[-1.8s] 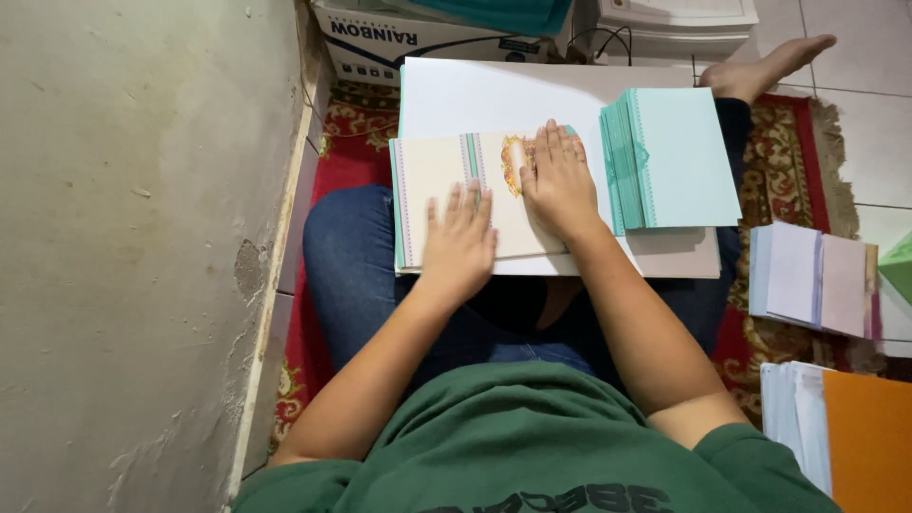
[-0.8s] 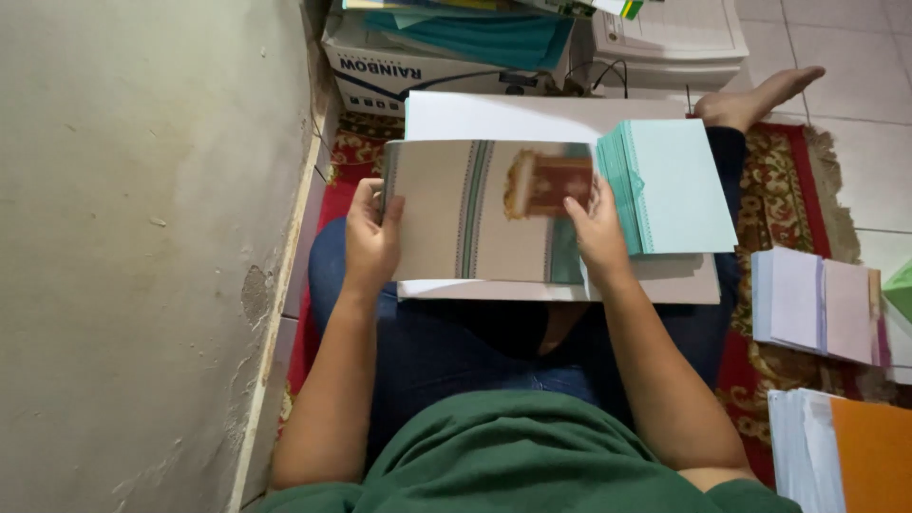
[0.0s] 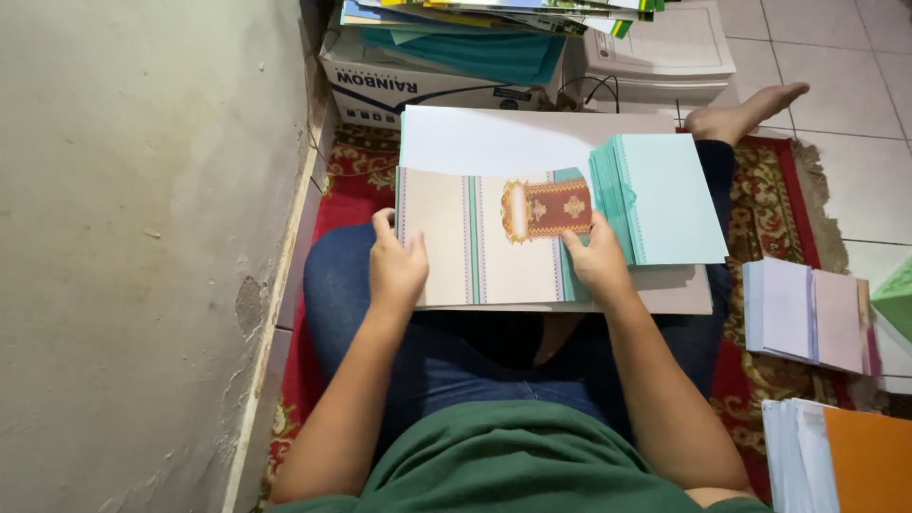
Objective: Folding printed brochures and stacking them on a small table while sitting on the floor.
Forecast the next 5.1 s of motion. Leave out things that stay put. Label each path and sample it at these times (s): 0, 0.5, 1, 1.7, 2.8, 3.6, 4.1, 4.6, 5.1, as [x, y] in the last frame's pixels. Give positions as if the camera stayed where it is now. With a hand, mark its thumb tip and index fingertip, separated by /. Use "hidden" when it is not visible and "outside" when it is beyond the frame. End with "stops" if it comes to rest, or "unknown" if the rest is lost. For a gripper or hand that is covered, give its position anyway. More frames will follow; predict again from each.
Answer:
cream and teal brochure with gold ornament: [670, 198] [670, 198] [668, 187] [671, 160] [491, 249] stops
left hand: [419, 237]/[394, 214] [490, 252]/[491, 216] [485, 254]/[488, 219] [463, 248]/[467, 214] [484, 257]/[474, 222] stops
right hand: [561, 235]/[567, 219] [562, 240]/[576, 195] [618, 216]/[636, 204] [745, 200]/[737, 191] [565, 256]/[558, 225] [535, 264]/[569, 211] [585, 270]/[570, 246] [506, 237]/[517, 203] [513, 217]/[537, 185]

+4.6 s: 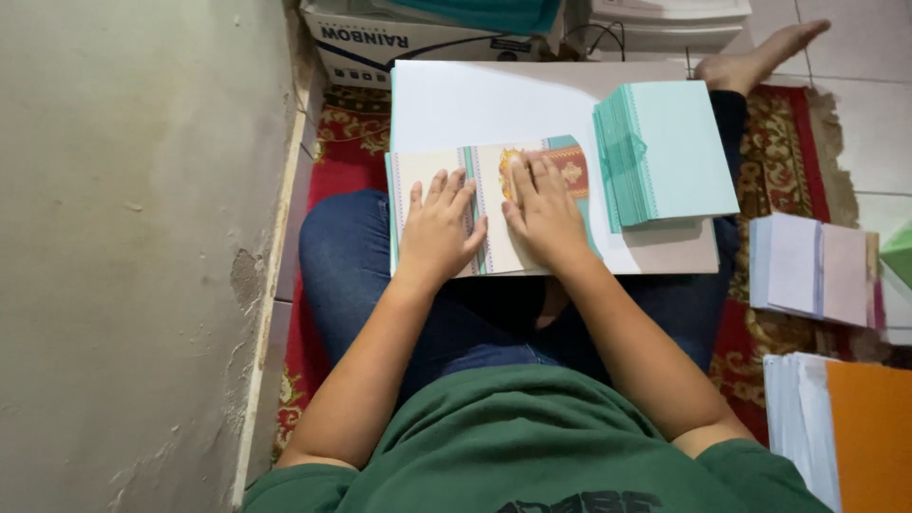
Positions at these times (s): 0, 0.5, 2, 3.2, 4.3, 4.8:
right hand: [505, 201]/[516, 165] [512, 180]/[537, 145] [511, 191]/[536, 155] [515, 201]/[536, 162] [516, 221]/[536, 174] [511, 215]/[531, 169]

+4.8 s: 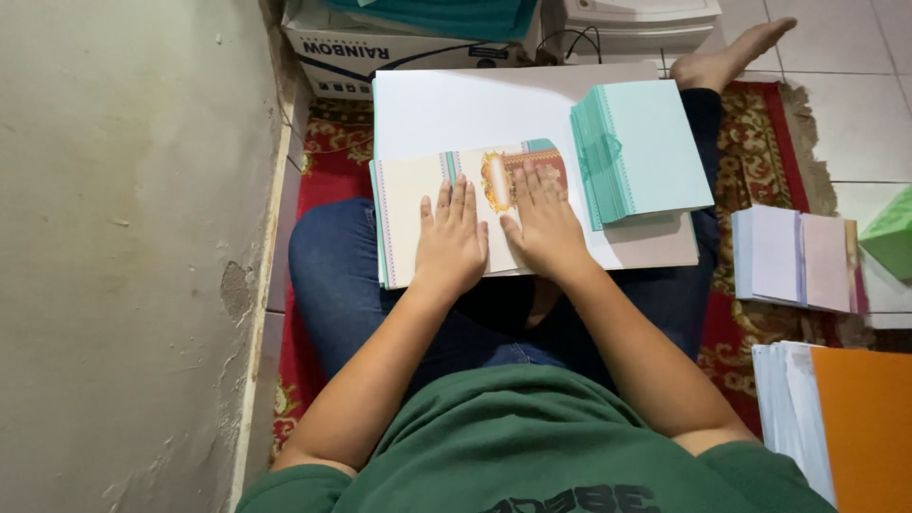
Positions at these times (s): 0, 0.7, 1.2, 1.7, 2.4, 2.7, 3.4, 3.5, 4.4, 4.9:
left hand: [484, 225]/[470, 186] [477, 177]/[453, 150] [479, 178]/[456, 148] [478, 177]/[456, 147] [502, 226]/[486, 188] [477, 175]/[460, 143] [475, 211]/[466, 174] [479, 196]/[460, 159] [535, 282]/[542, 264] [571, 314]/[573, 305]
right hand: [501, 219]/[520, 174] [501, 200]/[521, 160] [498, 180]/[521, 143] [498, 179]/[522, 141] [504, 197]/[524, 158] [503, 199]/[522, 162] [503, 198]/[522, 161] [502, 200]/[522, 162] [610, 190]/[639, 175] [679, 164]/[674, 159]

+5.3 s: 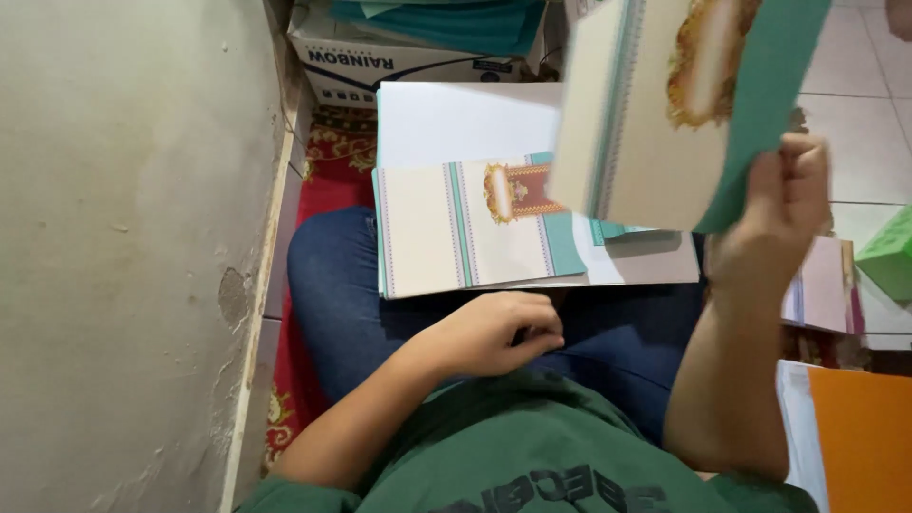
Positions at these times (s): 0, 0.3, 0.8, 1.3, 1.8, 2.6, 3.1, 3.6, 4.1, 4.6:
cream and teal brochure with gold ornament: [670, 107] [477, 218] stops
left hand: [552, 346]/[549, 343] [522, 289]/[530, 265] [470, 231]/[473, 201] [468, 226]/[469, 194] [466, 227]/[464, 193] [466, 224]/[463, 191] [467, 226]/[463, 192] [468, 227]/[464, 193] [468, 227]/[466, 193] [467, 215]/[467, 182]
right hand: [757, 160]/[753, 157] [570, 225]/[571, 195] [550, 236]/[554, 195] [546, 238]/[548, 199] [545, 239]/[546, 202] [519, 254]/[544, 191] [535, 229]/[532, 208] [500, 204]/[518, 169] [507, 201]/[526, 164] [502, 219]/[519, 178]

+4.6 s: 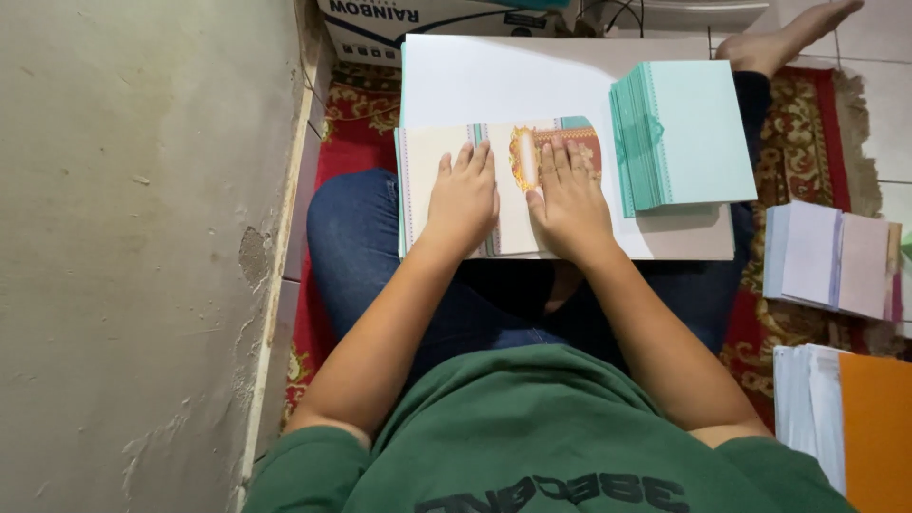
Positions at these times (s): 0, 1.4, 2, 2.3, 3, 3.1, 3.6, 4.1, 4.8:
cream and teal brochure with gold ornament: [697, 131] [697, 131] [697, 131] [697, 131] [671, 143] [664, 140] [501, 181] [496, 186] [494, 189]
right hand: [528, 193]/[547, 150] [537, 219]/[559, 172] [536, 215]/[555, 167] [598, 189]/[609, 159] [706, 147]/[707, 153] [744, 148]/[736, 151] [586, 181]/[578, 183] [577, 181]/[568, 185] [573, 185]/[567, 188]

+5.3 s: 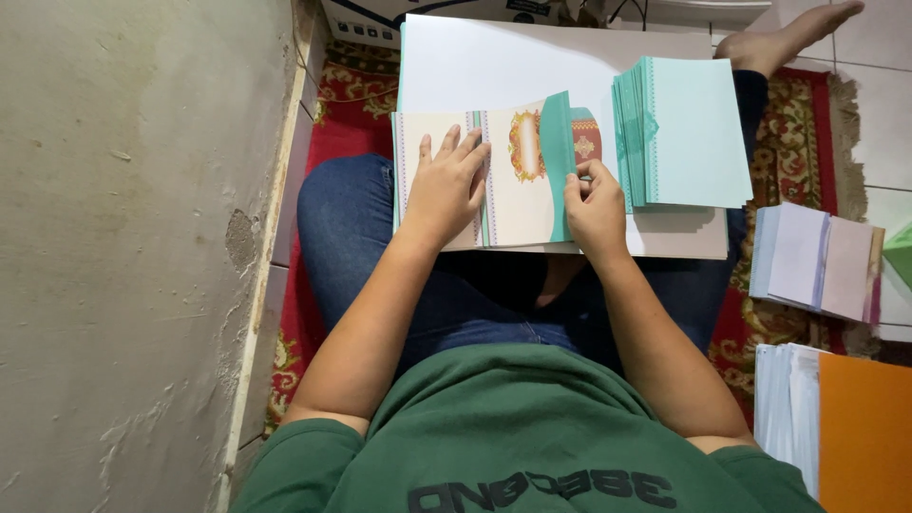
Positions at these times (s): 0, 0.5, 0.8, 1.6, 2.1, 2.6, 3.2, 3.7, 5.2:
left hand: [479, 176]/[490, 146] [480, 178]/[489, 145] [481, 178]/[489, 145] [482, 179]/[489, 146] [485, 179]/[490, 147] [500, 192]/[488, 147] [502, 193]/[488, 149] [501, 189]/[486, 150] [502, 184]/[488, 156]
right hand: [574, 177]/[569, 180] [573, 180]/[569, 186] [572, 182]/[567, 186] [539, 192]/[572, 155] [595, 213]/[596, 170] [536, 192]/[545, 152] [530, 184]/[554, 142] [529, 188]/[551, 145] [529, 154]/[550, 116]

